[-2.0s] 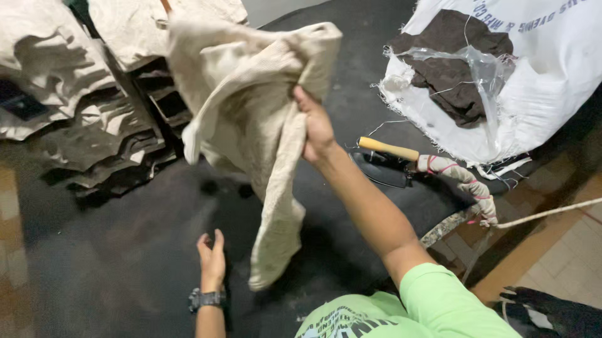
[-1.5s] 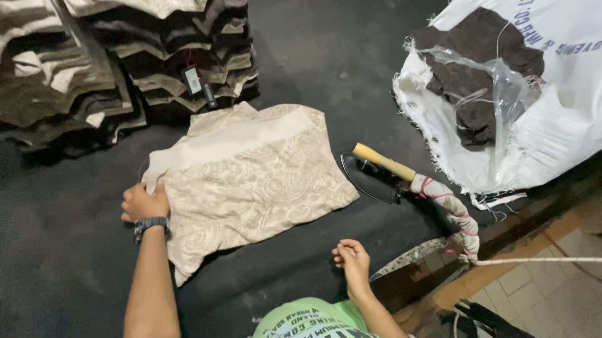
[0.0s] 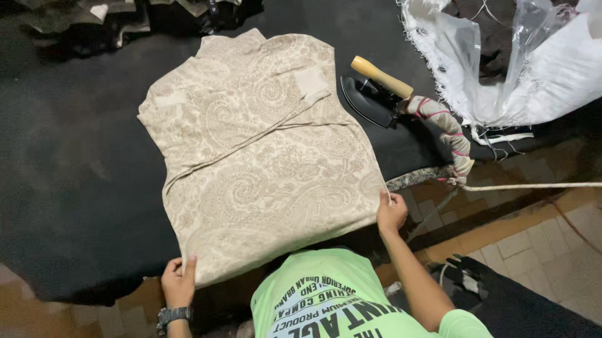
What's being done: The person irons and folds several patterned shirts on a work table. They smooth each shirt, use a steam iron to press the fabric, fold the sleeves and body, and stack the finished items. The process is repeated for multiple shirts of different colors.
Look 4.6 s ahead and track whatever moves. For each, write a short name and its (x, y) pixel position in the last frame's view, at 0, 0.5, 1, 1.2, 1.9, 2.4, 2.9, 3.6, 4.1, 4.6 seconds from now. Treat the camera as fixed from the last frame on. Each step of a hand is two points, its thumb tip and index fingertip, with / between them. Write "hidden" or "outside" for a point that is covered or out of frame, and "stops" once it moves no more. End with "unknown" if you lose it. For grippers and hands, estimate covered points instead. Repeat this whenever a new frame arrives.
beige paisley long-sleeved shirt: (265, 158) (248, 162) (239, 152) (243, 146) (250, 143) (254, 143) (255, 156) (258, 146) (254, 157) (242, 154)
black steam iron with wooden handle: (374, 94) (374, 94) (374, 94) (374, 94) (374, 94) (374, 94) (374, 94) (374, 94) (356, 108) (328, 88)
left hand: (194, 258)/(190, 263) (172, 177)/(165, 176) (202, 111)/(191, 97) (203, 87)/(189, 79) (233, 119)/(228, 114) (104, 126)/(99, 130) (168, 144)/(162, 143) (148, 172)/(143, 175) (158, 160)/(156, 163) (160, 150)/(161, 156)
right hand: (380, 192)/(384, 197) (327, 196)/(331, 195) (241, 130)/(238, 116) (250, 70)/(256, 61) (265, 64)/(272, 63) (318, 86)/(315, 81) (321, 85)/(319, 82) (326, 64)/(323, 61) (342, 104)/(343, 88) (333, 89)/(341, 81)

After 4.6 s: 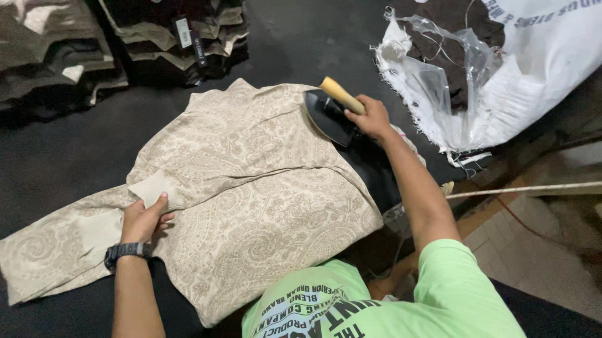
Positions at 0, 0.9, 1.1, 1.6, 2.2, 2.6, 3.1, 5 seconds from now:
beige paisley long-sleeved shirt: (256, 188) (254, 208) (247, 203) (256, 184) (257, 185) (254, 194) (256, 193) (258, 181)
black steam iron with wooden handle: (336, 113) (255, 178) (235, 174) (317, 118) (262, 131) (200, 174) (355, 118) (410, 108)
left hand: (167, 196)/(165, 202) (150, 206)/(129, 184) (149, 211)/(124, 195) (163, 187)/(154, 191) (205, 188)/(203, 182) (129, 230)/(100, 222) (88, 210)/(77, 205) (175, 215)/(158, 208)
right hand: (343, 115)/(349, 106) (279, 169)/(269, 168) (260, 166)/(253, 161) (323, 126)/(330, 102) (272, 131)/(279, 118) (216, 184)/(215, 161) (345, 117)/(361, 98) (315, 143)/(330, 139)

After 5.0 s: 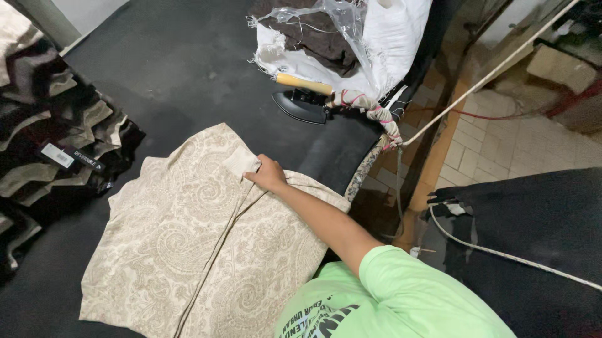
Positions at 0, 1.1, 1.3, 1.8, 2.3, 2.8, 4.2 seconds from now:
beige paisley long-sleeved shirt: (212, 239) (213, 258) (218, 251) (211, 244) (212, 242) (225, 248) (223, 259)
black steam iron with wooden handle: (303, 99) (303, 99) (303, 99) (303, 99) (285, 118) (247, 171) (119, 291)
left hand: (150, 317)/(130, 320) (180, 282)/(148, 276) (201, 291)/(164, 265) (252, 172)/(243, 161) (265, 175)/(246, 156) (120, 281)/(105, 286) outside
right hand: (245, 176)/(258, 163) (240, 184)/(245, 180) (248, 185)/(237, 154) (261, 170)/(254, 148) (296, 116)/(299, 108) (254, 168)/(250, 158) (133, 294)/(110, 283)

